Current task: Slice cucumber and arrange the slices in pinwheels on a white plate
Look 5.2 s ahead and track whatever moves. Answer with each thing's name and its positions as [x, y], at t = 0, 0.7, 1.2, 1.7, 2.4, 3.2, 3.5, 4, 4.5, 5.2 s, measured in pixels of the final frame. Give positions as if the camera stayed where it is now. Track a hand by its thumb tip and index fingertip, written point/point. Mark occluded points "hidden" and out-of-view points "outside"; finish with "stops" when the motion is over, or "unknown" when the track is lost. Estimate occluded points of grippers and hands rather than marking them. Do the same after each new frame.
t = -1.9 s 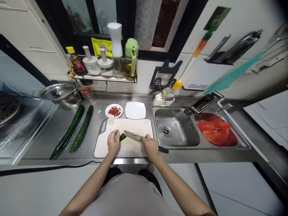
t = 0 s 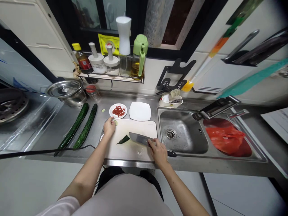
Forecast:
kitchen knife with black handle: [145, 141] [145, 140] [146, 140] [147, 134] [135, 139] [132, 140] stops
thin cucumber slice: [114, 122] [111, 120] [103, 111] stops
left hand: [114, 123]/[114, 118] [110, 119]/[108, 116] [101, 112]/[98, 110] [110, 125]/[110, 123] [125, 139]/[127, 136] stops
right hand: [151, 144]/[148, 140] [151, 144]/[148, 140] [151, 144]/[148, 140] [151, 140]/[148, 140] [140, 144]/[139, 145] [137, 147]/[136, 146] stops

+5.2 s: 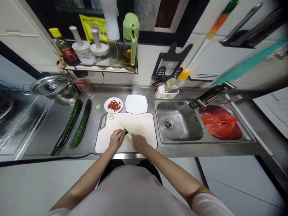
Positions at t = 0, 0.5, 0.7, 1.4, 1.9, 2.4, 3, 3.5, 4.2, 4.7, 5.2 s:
kitchen knife with black handle: [129, 134] [128, 133] [128, 133] [128, 133] [128, 132] [126, 130] [134, 136] [140, 132] [139, 134] [138, 134] [140, 133]
thin cucumber slice: hidden hidden hidden hidden hidden hidden hidden [137, 129] [132, 131] [130, 130] [116, 121]
left hand: [124, 134]/[126, 131] [124, 134]/[126, 131] [124, 133]/[126, 131] [123, 134]/[126, 131] [123, 133]/[126, 131] [124, 134]/[126, 131] [123, 133]/[125, 130] [117, 127]/[119, 125] [131, 130]/[132, 129] [129, 129]/[130, 127] [115, 121]/[114, 121]
right hand: [136, 139]/[133, 138] [134, 138]/[132, 137] [134, 137]/[131, 137] [134, 137]/[131, 137] [133, 136]/[131, 136] [132, 136]/[129, 135] [139, 140]/[137, 140] [148, 136]/[144, 132] [145, 137]/[141, 131] [143, 134]/[139, 130] [149, 136]/[145, 131]

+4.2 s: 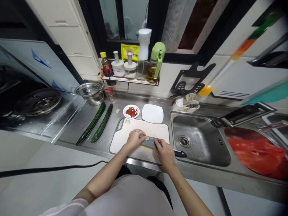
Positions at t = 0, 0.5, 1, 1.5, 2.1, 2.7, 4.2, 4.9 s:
kitchen knife with black handle: [153, 143] [151, 142] [154, 142] [155, 142] [155, 141] [157, 142] [145, 141] [144, 142]
thin cucumber slice: [147, 138] [145, 137] [132, 126] [129, 123] stops
left hand: [146, 137]/[146, 136] [144, 136]/[145, 135] [131, 126]/[130, 126] [128, 122]/[127, 122] [128, 122]/[128, 122] [128, 126]/[129, 125] [137, 140]/[139, 138] [137, 141]/[140, 138]
right hand: [159, 147]/[155, 141] [157, 144]/[153, 139] [162, 147]/[159, 142] [163, 147]/[160, 142] [163, 147]/[160, 142] [163, 147]/[161, 143] [151, 148]/[149, 148] [151, 150]/[148, 148]

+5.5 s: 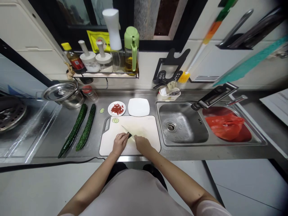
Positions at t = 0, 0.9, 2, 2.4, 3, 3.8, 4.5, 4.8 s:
right hand: [139, 141]/[136, 140] [141, 142]/[137, 141] [138, 140]/[135, 140] [136, 139]/[134, 139] [143, 145]/[139, 144] unknown

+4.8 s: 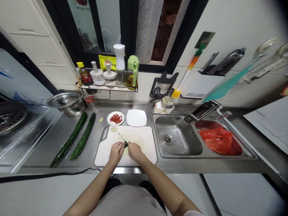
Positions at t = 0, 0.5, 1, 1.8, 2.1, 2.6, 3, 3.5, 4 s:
kitchen knife with black handle: [126, 142] [133, 149] [136, 150] [137, 150] [134, 150] [137, 148] [138, 147] [138, 143] [133, 145]
thin cucumber slice: hidden [131, 147] [131, 145] [128, 143] [119, 137] [117, 130] stops
left hand: [123, 146]/[125, 143] [124, 146]/[125, 143] [126, 140]/[126, 135] [127, 140]/[127, 142] [117, 137]/[117, 137] [114, 130]/[114, 129] [114, 129]/[115, 128] [120, 139]/[121, 138] [123, 145]/[125, 143]
right hand: [132, 147]/[129, 146] [138, 154]/[136, 153] [140, 150]/[136, 146] [140, 151]/[136, 147] [141, 152]/[137, 147] [142, 151]/[139, 146] [144, 151]/[140, 147] [141, 147]/[141, 149] [137, 149]/[136, 151]

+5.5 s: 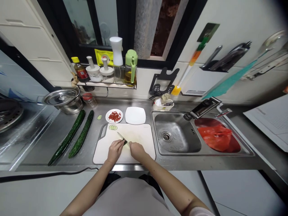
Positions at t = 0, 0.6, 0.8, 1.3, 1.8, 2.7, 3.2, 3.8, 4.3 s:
kitchen knife with black handle: [127, 142] [124, 140] [125, 141] [130, 146] [127, 144] [126, 142] [130, 147] [125, 142] [124, 141]
right hand: [134, 148]/[131, 146] [130, 145]/[127, 143] [131, 147]/[128, 145] [137, 153]/[133, 151] [134, 150]/[130, 148] [132, 148]/[129, 146] [137, 154]/[134, 152] [131, 147]/[128, 146] [129, 145]/[127, 143]

